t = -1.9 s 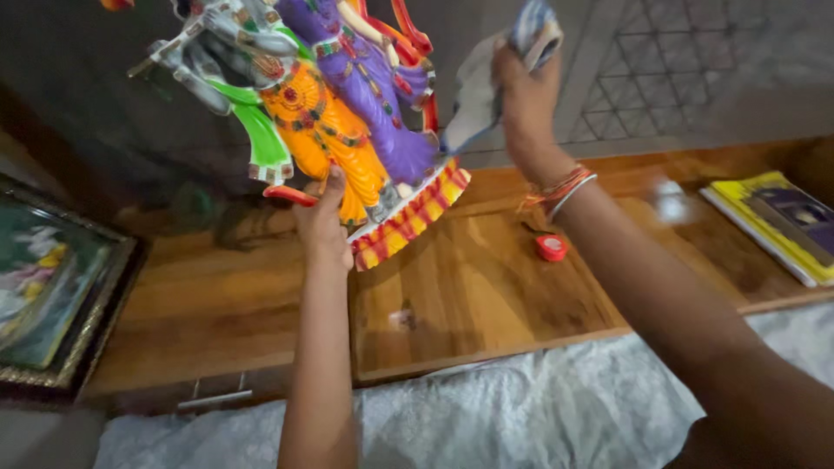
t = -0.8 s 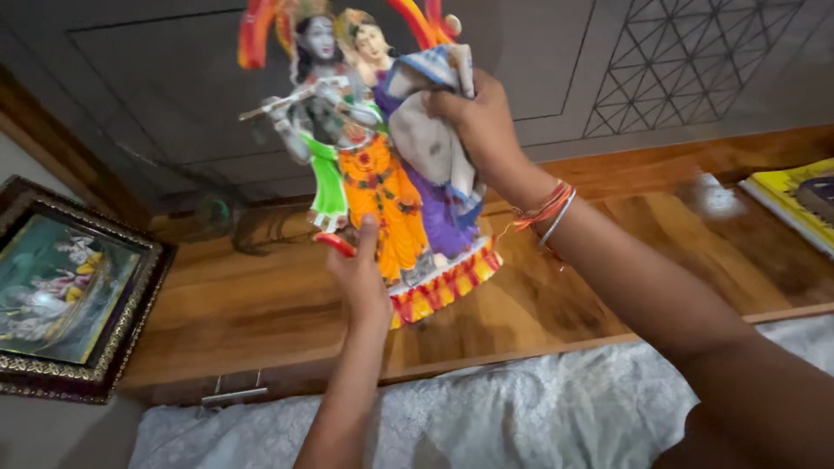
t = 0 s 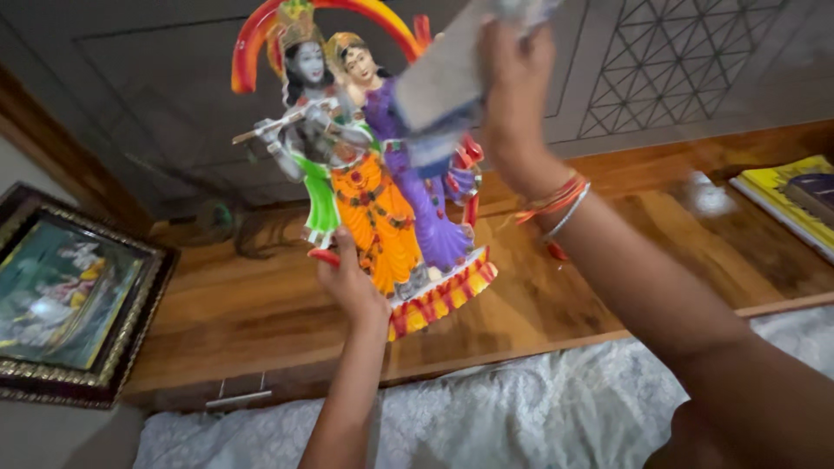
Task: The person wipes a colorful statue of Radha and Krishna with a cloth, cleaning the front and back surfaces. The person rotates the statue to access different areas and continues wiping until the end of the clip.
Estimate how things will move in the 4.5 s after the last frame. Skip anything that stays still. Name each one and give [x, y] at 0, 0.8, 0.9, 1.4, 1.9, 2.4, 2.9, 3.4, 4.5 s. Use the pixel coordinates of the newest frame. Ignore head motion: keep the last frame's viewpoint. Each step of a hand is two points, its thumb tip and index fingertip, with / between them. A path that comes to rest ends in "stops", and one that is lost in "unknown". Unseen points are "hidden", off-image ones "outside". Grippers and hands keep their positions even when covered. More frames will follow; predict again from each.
colorful Radha Krishna statue: [374, 163] [397, 175] [405, 180] [400, 189] [389, 193] [385, 207] [390, 206] [378, 206] [425, 213]
white and blue checked cloth: [450, 81] [414, 64] [423, 69] [471, 116] [444, 167] [444, 215] [483, 230] [463, 208] [429, 141]
left hand: [341, 229]/[338, 221] [353, 242]/[363, 226] [361, 239]/[367, 225] [358, 245]/[361, 230] [350, 255]/[362, 245] [347, 257]/[361, 244] [346, 258]/[356, 244] [342, 258]/[350, 243] [379, 257]/[389, 265]
right hand: [489, 25]/[493, 20] [386, 101]/[426, 23] [399, 90]/[443, 20] [459, 60]/[455, 67] [433, 133]/[434, 108] [440, 151]/[436, 137] [480, 215]/[479, 202] [449, 148]/[461, 156] [405, 76]/[429, 81]

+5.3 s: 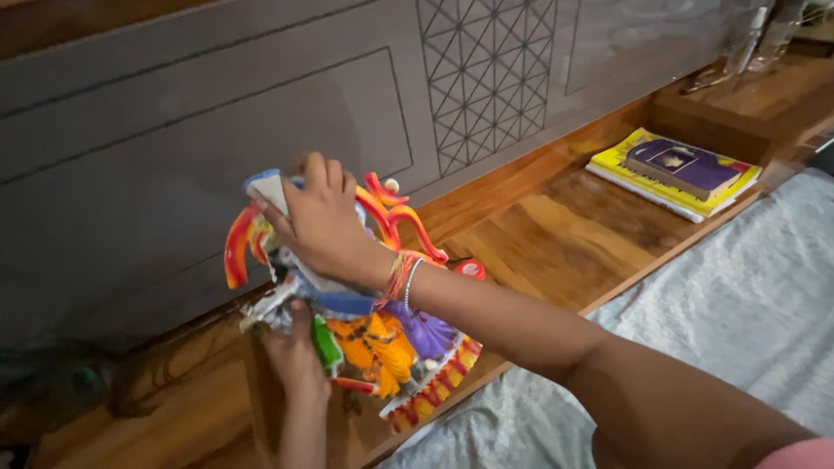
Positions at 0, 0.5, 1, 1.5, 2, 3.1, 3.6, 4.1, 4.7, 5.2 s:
colorful Radha Krishna statue: [358, 297] [346, 320] [347, 302] [348, 310] [321, 314] [329, 314] [325, 324] [340, 330] [349, 335] [346, 349]
white and blue checked cloth: [302, 245] [285, 232] [285, 219] [297, 221] [297, 283] [318, 307] [355, 336] [345, 325] [357, 352] [350, 349]
left hand: [300, 302]/[297, 296] [264, 297]/[218, 315] [273, 295]/[229, 299] [257, 279]/[217, 285] [243, 299]/[197, 306] [246, 294]/[204, 300] [247, 300]/[212, 304] [264, 311]/[255, 282] [278, 298]/[289, 303] [292, 292]/[300, 289]
right hand: [260, 212]/[270, 182] [259, 291]/[233, 251] [260, 239]/[239, 204] [259, 252]/[229, 209] [292, 264]/[275, 229] [345, 207]/[340, 224] [323, 276]/[308, 257] [300, 295]/[290, 282] [283, 303]/[318, 291] [285, 263]/[317, 282]

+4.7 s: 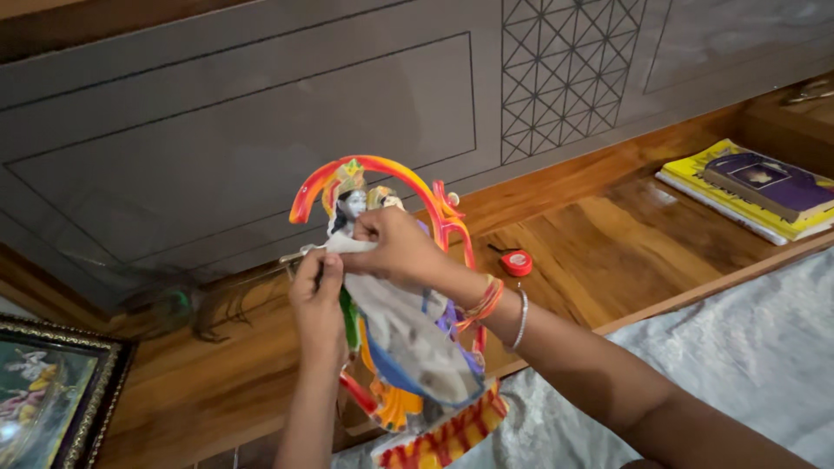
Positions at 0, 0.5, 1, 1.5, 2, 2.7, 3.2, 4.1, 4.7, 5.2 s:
colorful Radha Krishna statue: [395, 302] [391, 316] [392, 302] [406, 302] [385, 283] [383, 284] [385, 295] [393, 307] [377, 314] [366, 320]
white and blue checked cloth: [401, 319] [395, 316] [410, 305] [370, 211] [347, 206] [379, 246] [374, 239] [380, 247] [416, 310] [396, 298]
left hand: [334, 257]/[344, 264] [348, 254]/[355, 252] [356, 251]/[355, 247] [345, 249]/[330, 241] [325, 248]/[319, 245] [337, 263]/[327, 258] [319, 278]/[306, 274] [321, 288]/[310, 287] [314, 296]/[304, 294] [308, 301]/[297, 299]
right hand: [340, 263]/[373, 257] [347, 225]/[373, 248] [381, 252]/[383, 263] [342, 220]/[343, 166] [327, 220]/[324, 171] [344, 231]/[326, 193] [338, 233]/[329, 196] [347, 236]/[341, 190] [403, 278]/[394, 255] [393, 297]/[377, 265]

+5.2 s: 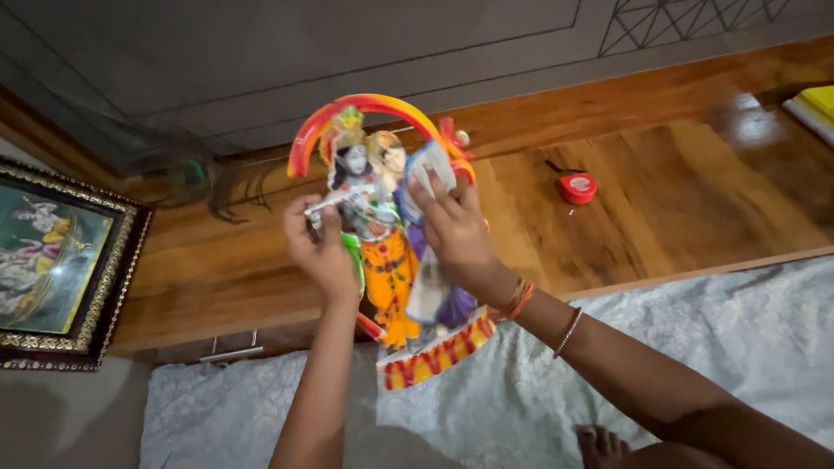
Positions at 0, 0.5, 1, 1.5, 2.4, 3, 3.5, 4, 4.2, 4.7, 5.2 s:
colorful Radha Krishna statue: [394, 237] [410, 259] [408, 274] [407, 263] [413, 249] [395, 227] [392, 224] [410, 223] [393, 213] [430, 225] [418, 246]
white and blue checked cloth: [430, 221] [382, 207] [403, 205] [395, 201] [407, 165] [448, 188] [421, 211] [366, 183] [369, 216] [360, 169] [365, 199]
left hand: [331, 207]/[319, 202] [352, 229]/[314, 183] [357, 228]/[333, 215] [354, 214]/[330, 205] [346, 209]/[317, 204] [325, 206]/[296, 205] [319, 204]/[290, 206] [336, 214]/[313, 207] [301, 203]/[283, 210] [302, 220]/[333, 182] [277, 222]/[320, 190]
right hand: [428, 219]/[414, 180] [363, 229]/[346, 196] [363, 209]/[359, 181] [366, 199]/[358, 163] [394, 176]/[369, 124] [480, 135]/[462, 121] [421, 213]/[416, 164] [354, 225]/[330, 185] [373, 257]/[346, 226] [331, 202]/[320, 161] [329, 231]/[300, 184]

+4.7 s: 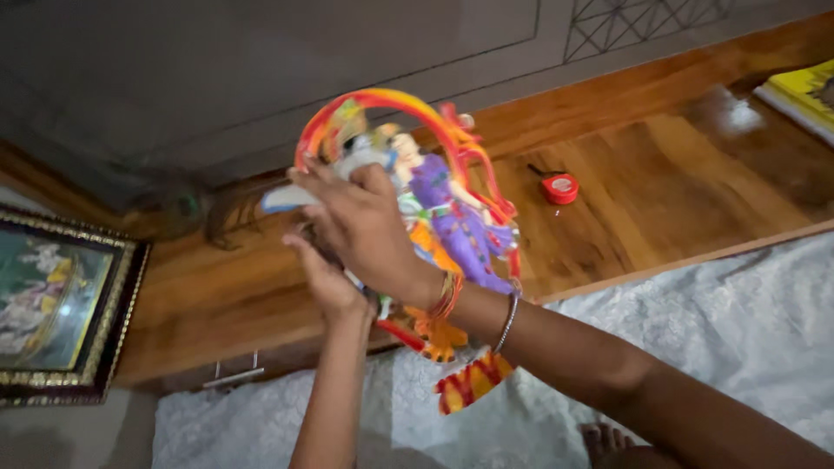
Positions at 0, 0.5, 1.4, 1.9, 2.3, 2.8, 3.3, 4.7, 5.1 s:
colorful Radha Krishna statue: [414, 237] [405, 258] [414, 259] [414, 239] [375, 211] [371, 209] [391, 224] [335, 178] [331, 175]
white and blue checked cloth: [336, 189] [344, 217] [352, 196] [366, 198] [399, 259] [403, 231] [433, 181] [390, 256] [371, 231]
left hand: [286, 244]/[315, 204] [262, 249]/[303, 214] [359, 244]/[355, 199] [335, 241]/[348, 205] [306, 210]/[308, 190] [281, 222]/[274, 200] [313, 226]/[321, 219] [265, 240]/[279, 212] [251, 247]/[285, 211]
right hand: [311, 223]/[296, 185] [312, 252]/[278, 209] [321, 215]/[316, 186] [358, 241]/[329, 193] [390, 244]/[382, 234] [372, 263]/[348, 212] [403, 167]/[408, 119] [358, 303]/[324, 268] [324, 270]/[291, 231]

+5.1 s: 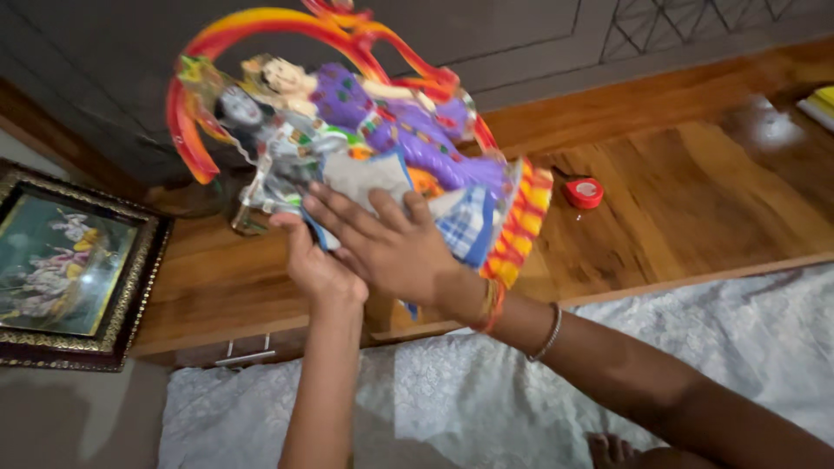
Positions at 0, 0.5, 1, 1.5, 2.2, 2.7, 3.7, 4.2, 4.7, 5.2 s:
colorful Radha Krishna statue: [358, 154] [365, 173] [371, 173] [376, 176] [408, 195] [415, 203] [406, 205] [390, 196] [395, 205] [397, 212]
white and blue checked cloth: [394, 208] [418, 174] [439, 219] [420, 215] [442, 187] [444, 172] [420, 170] [442, 235] [437, 185] [435, 192]
left hand: [277, 219]/[311, 186] [270, 216]/[298, 194] [297, 221]/[324, 207] [298, 218]/[328, 201] [327, 195]/[342, 197] [349, 187]/[355, 190] [356, 192]/[323, 191] [334, 190]/[294, 164] [335, 192]/[292, 166] [337, 203]/[298, 180]
right hand: [345, 244]/[316, 201] [380, 193]/[381, 139] [398, 234]/[383, 198] [391, 245]/[367, 202] [467, 134]/[468, 109] [454, 122]/[466, 100] [421, 164]/[421, 121] [446, 240]/[425, 205] [411, 193]/[415, 146] [403, 201]/[395, 152]

